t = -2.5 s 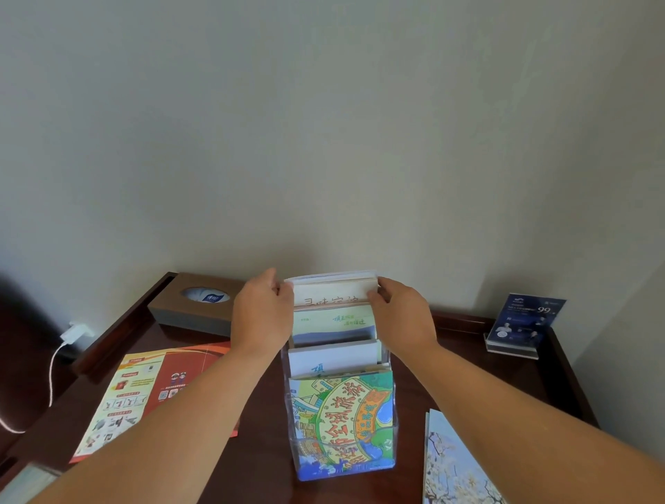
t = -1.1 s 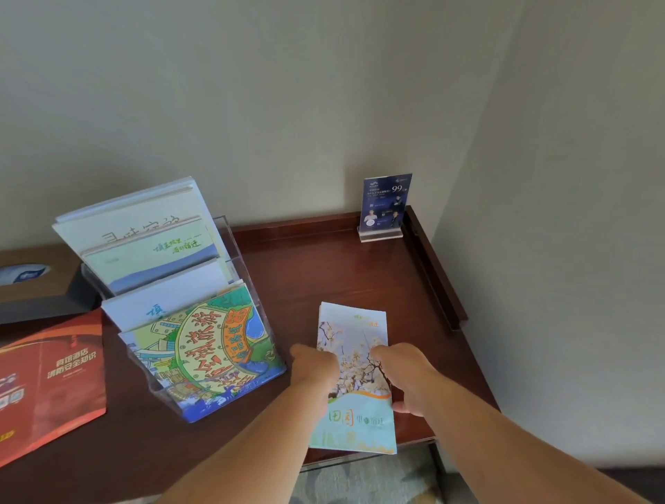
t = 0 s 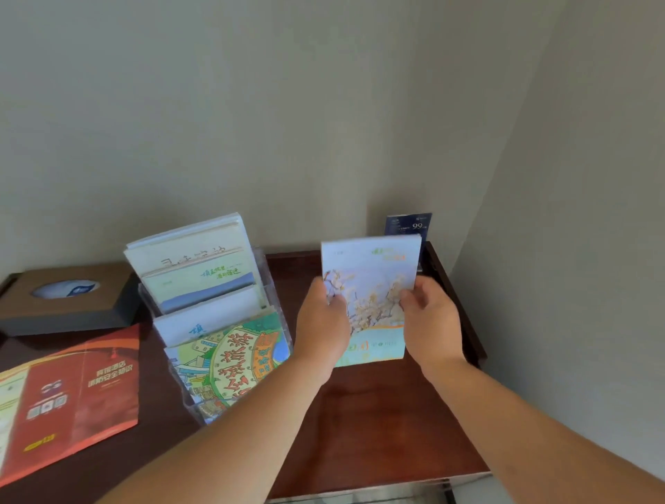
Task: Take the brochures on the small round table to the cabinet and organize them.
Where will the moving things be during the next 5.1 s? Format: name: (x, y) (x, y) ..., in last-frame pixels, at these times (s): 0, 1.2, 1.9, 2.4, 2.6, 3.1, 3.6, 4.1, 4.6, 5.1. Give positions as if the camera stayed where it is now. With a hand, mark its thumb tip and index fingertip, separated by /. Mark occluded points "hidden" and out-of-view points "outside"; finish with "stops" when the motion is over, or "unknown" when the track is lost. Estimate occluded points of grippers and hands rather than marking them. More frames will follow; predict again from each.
pale blue blossom brochure stack: (367, 301) (184, 240) (209, 280) (212, 282) (212, 282) (210, 282) (210, 282) (210, 283) (212, 282) (235, 286)
left hand: (331, 295)/(343, 296) (140, 245)/(129, 262) (164, 297)/(154, 295) (157, 287)/(163, 288) (160, 288)/(162, 289) (158, 291)/(156, 292) (155, 294)/(161, 297) (155, 294)/(151, 303) (154, 292)/(152, 304) (54, 323)/(58, 332)
right hand: (404, 291)/(394, 286) (225, 217)/(221, 216) (242, 272)/(255, 261) (246, 273)/(254, 270) (244, 272)/(252, 271) (244, 273)/(252, 272) (243, 275)/(248, 270) (243, 274)/(248, 269) (247, 274)/(257, 266) (85, 320)/(73, 315)

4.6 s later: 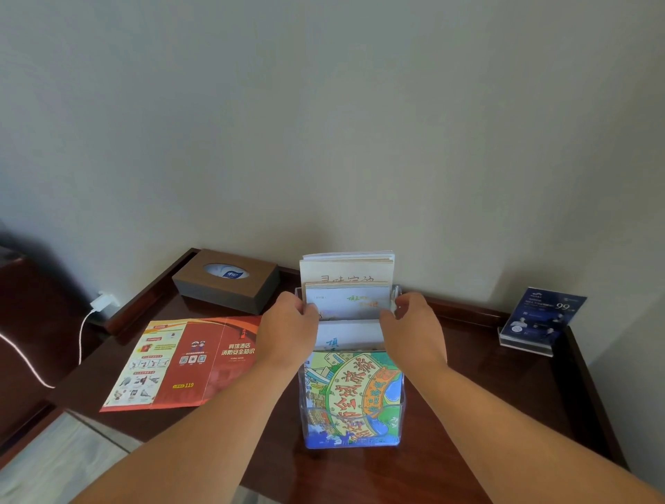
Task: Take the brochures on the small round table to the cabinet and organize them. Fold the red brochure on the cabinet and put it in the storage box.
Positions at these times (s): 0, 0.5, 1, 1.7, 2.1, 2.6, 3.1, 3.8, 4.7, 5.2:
pale blue blossom brochure stack: (348, 303) (364, 312) stops
red tri-fold brochure: (191, 364) (191, 364) (191, 364) (192, 359) (189, 358) (191, 361) (185, 371) (180, 389) (191, 356) (187, 356)
left hand: (309, 299)/(304, 309) (241, 302)/(240, 309) (152, 338)/(153, 338) (166, 359)/(161, 346) (177, 363)/(165, 344) (180, 369)/(167, 344) (203, 369)/(208, 343) (219, 346)/(208, 328) (206, 285)/(193, 303) (196, 280)/(199, 301)
right hand: (386, 307)/(394, 302) (272, 310)/(267, 303) (221, 354)/(225, 347) (209, 369)/(255, 345) (188, 371)/(247, 343) (190, 379)/(243, 344) (186, 375)/(237, 350) (180, 402)/(235, 357) (214, 339)/(215, 344) (192, 341)/(200, 354)

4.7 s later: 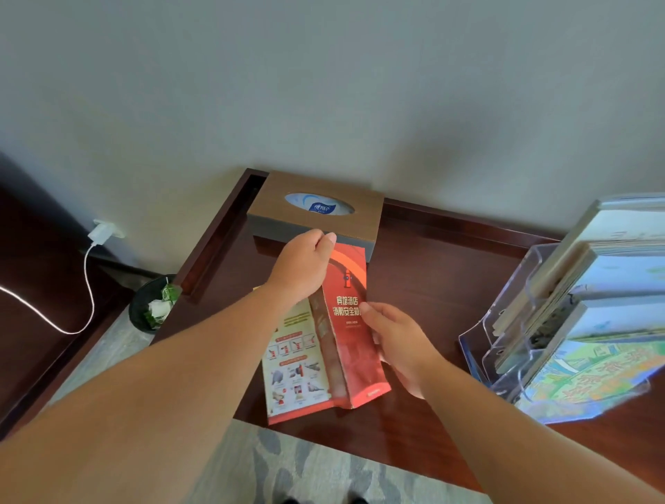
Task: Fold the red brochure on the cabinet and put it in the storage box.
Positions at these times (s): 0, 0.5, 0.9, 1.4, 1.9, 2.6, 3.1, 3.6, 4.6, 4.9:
red tri-fold brochure: (330, 330) (331, 333) (335, 341) (341, 332) (343, 360) (352, 356) (342, 353) (346, 356) (534, 360) outside
left hand: (330, 231)/(318, 257) (327, 226)/(325, 254) (326, 260)/(326, 248) (319, 305)/(299, 279) (350, 323)/(343, 291) (374, 367)/(354, 313) (367, 420)/(361, 346) (329, 315)/(315, 305) (479, 333)/(482, 336) (642, 342)/(635, 350)
right hand: (358, 307)/(351, 311) (342, 315)/(334, 325) (341, 320)/(344, 320) (355, 323)/(348, 314) (345, 369)/(348, 293) (375, 369)/(357, 292) (380, 367)/(359, 294) (357, 331)/(364, 330) (563, 335)/(575, 346) outside

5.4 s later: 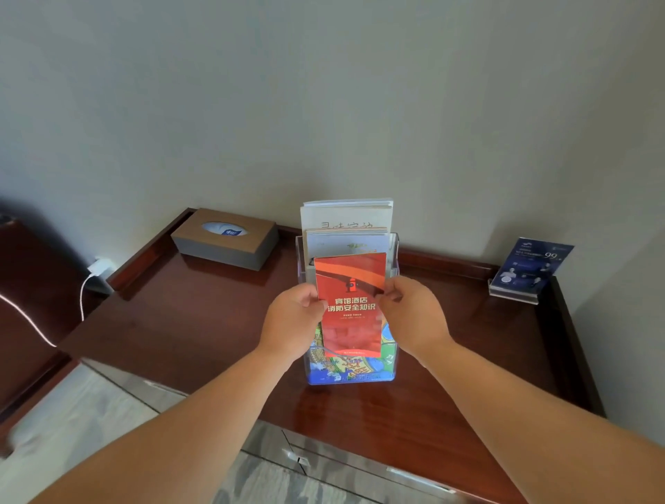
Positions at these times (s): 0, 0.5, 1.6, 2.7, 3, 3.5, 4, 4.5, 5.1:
red tri-fold brochure: (351, 306) (344, 300) (353, 324) stops
left hand: (322, 301)/(322, 312) (312, 301)/(317, 306) (321, 314)/(320, 325) (316, 319)/(319, 331) (320, 318)/(321, 330) (294, 238)/(296, 232) (312, 225)/(309, 245) (318, 230)/(309, 251) (297, 291)/(311, 313)
right hand: (381, 296)/(377, 301) (375, 303)/(376, 314) (389, 321)/(387, 341) (391, 323)/(383, 334) (394, 326)/(388, 341) (385, 247)/(388, 239) (368, 237)/(381, 236) (371, 239)/(379, 239) (408, 294)/(387, 316)

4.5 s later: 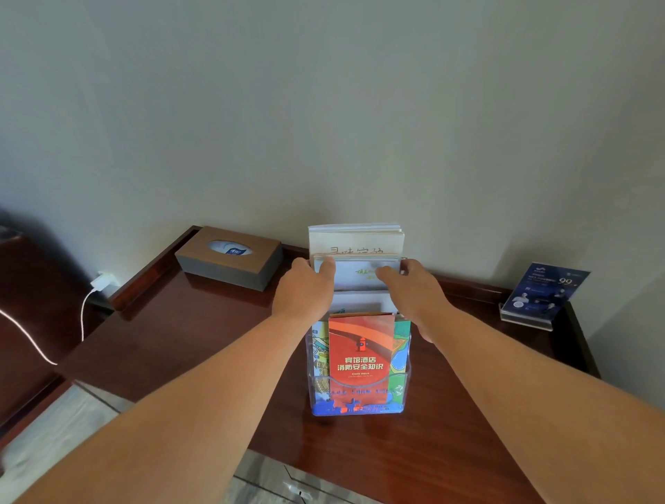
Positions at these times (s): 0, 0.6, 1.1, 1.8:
clear tiered brochure holder: (359, 336) (359, 336) (361, 318) (383, 267)
left hand: (326, 255)/(316, 276) (303, 318)/(317, 341) (312, 296)/(323, 314) (342, 247)/(355, 266)
right hand: (380, 266)/(388, 265) (418, 323)/(397, 345) (417, 318)/(394, 335) (431, 269)/(413, 282)

